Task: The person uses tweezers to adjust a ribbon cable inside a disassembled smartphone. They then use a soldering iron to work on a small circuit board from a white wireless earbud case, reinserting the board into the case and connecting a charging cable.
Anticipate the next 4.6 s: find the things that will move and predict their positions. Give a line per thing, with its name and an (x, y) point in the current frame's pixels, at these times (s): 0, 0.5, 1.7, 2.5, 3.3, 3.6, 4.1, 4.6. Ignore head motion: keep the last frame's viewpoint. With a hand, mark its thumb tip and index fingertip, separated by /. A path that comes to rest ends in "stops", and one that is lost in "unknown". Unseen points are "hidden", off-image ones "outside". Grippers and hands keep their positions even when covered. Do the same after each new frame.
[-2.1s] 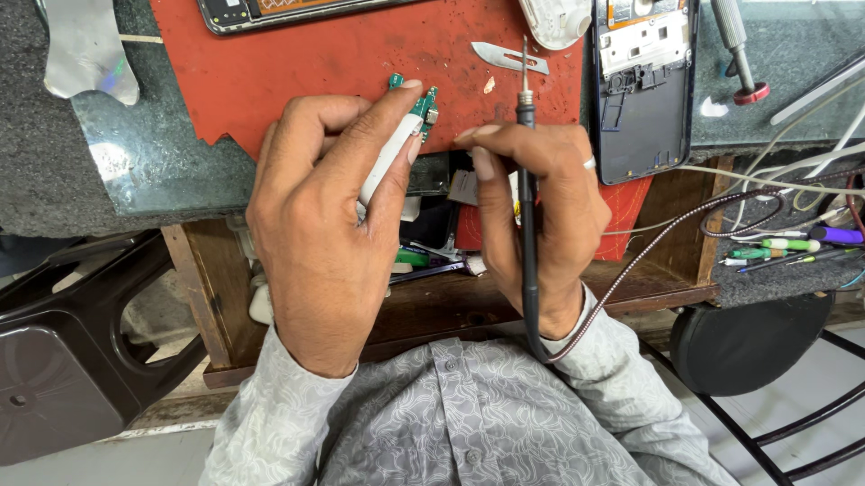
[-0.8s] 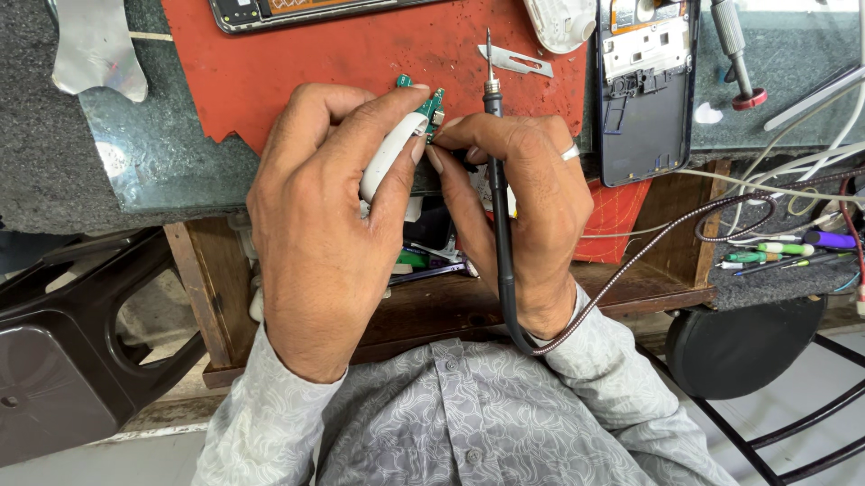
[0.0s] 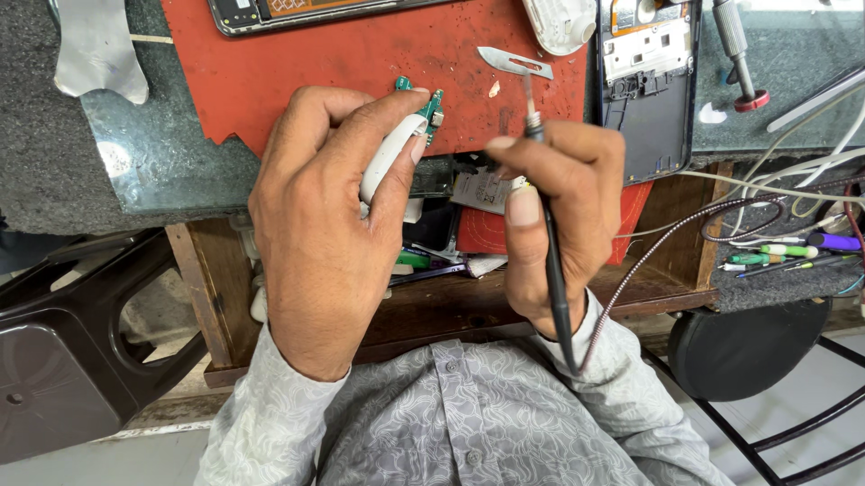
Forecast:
black soldering iron: (549, 223) (544, 267) (542, 263) (545, 259) stops
right hand: (516, 185)/(512, 139) (488, 207)/(490, 191) (483, 204)/(484, 188) (488, 199)/(489, 183) stops

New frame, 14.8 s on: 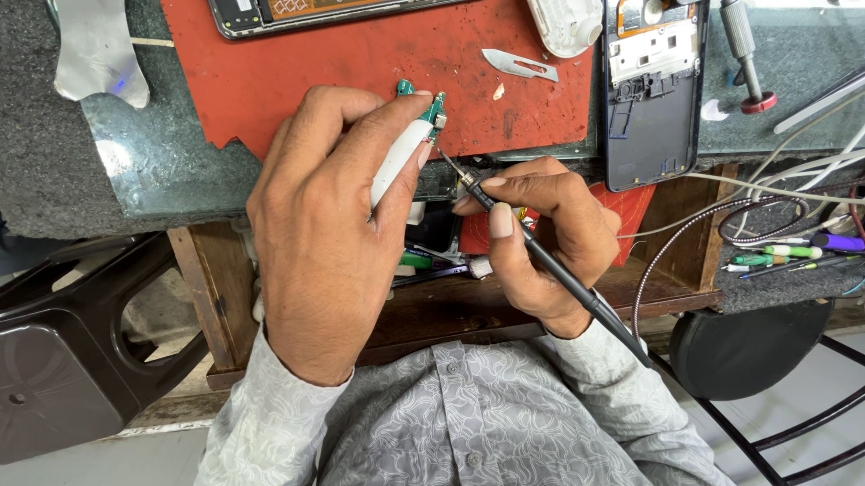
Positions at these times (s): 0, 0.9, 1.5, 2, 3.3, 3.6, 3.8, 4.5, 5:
black soldering iron: (546, 258) (546, 257) (546, 257) (677, 235) hidden hidden hidden hidden hidden
white earbud case shell: (400, 159) (403, 157) (402, 157) (400, 157) (408, 157) (400, 163) (389, 166) (455, 154) (519, 200)
small green circuit board: (431, 111) (434, 108) (433, 109) (432, 109) (448, 108) (440, 114) (436, 120) (528, 100) (560, 108)
left hand: (423, 144)/(416, 105) (426, 141)/(418, 106) (424, 141)/(416, 106) (419, 145)/(417, 100) (436, 148)/(434, 96) (429, 152)/(426, 99) (419, 154)/(418, 101) (425, 93)/(486, 50) (481, 238)/(519, 82)
right hand: (499, 202)/(498, 184) (496, 201)/(496, 182) (499, 202)/(498, 185) (672, 150)/(695, 147) unknown

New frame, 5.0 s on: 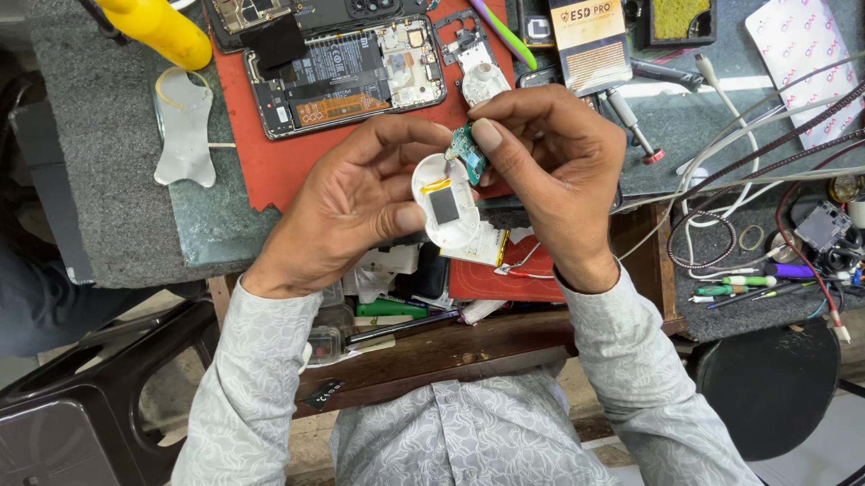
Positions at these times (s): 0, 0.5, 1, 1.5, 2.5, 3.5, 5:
white earbud case shell: (445, 200) (434, 185) (432, 174) (424, 169) (426, 161) (429, 167) (459, 179)
small green circuit board: (468, 153) (466, 150) (469, 145) (469, 145) (464, 131) (462, 134) (462, 151)
left hand: (421, 218)/(437, 138) (418, 204)/(411, 109) (428, 183)/(424, 116) (418, 173)/(423, 145) (415, 170)/(406, 126) (413, 187)/(411, 129) (460, 222)/(448, 155)
right hand: (486, 129)/(484, 119) (472, 159)/(467, 131) (478, 146)/(477, 120) (477, 143)/(477, 121) (447, 179)/(472, 109) (443, 171)/(461, 122) (465, 157)/(456, 135)

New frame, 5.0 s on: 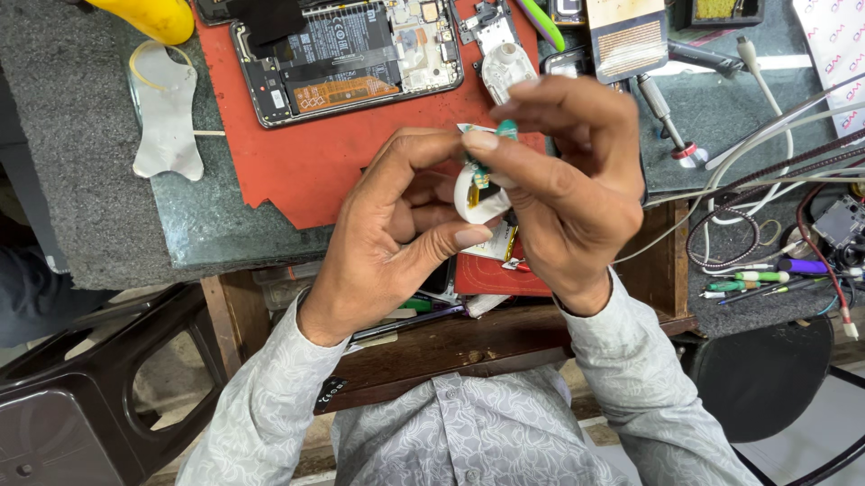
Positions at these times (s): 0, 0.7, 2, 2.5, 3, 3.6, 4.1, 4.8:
white earbud case shell: (482, 182) (461, 162) (453, 166) (453, 163) (446, 159) (453, 190) (450, 204) (443, 196)
small green circuit board: (489, 151) (456, 164) (462, 159) (456, 160) (449, 158) hidden hidden hidden
left hand: (482, 232)/(470, 153) (450, 213)/(429, 141) (445, 216)/(423, 144) (440, 210)/(427, 137) (430, 199)/(421, 135) (427, 204)/(426, 167) (447, 212)/(442, 173) (439, 204)/(426, 168)
right hand: (490, 156)/(485, 135) (482, 181)/(471, 174) (492, 187)/(471, 183) (467, 204)/(458, 185) (465, 196)/(459, 177) (471, 189)/(502, 152) (464, 198)/(487, 173) (461, 201)/(477, 169)

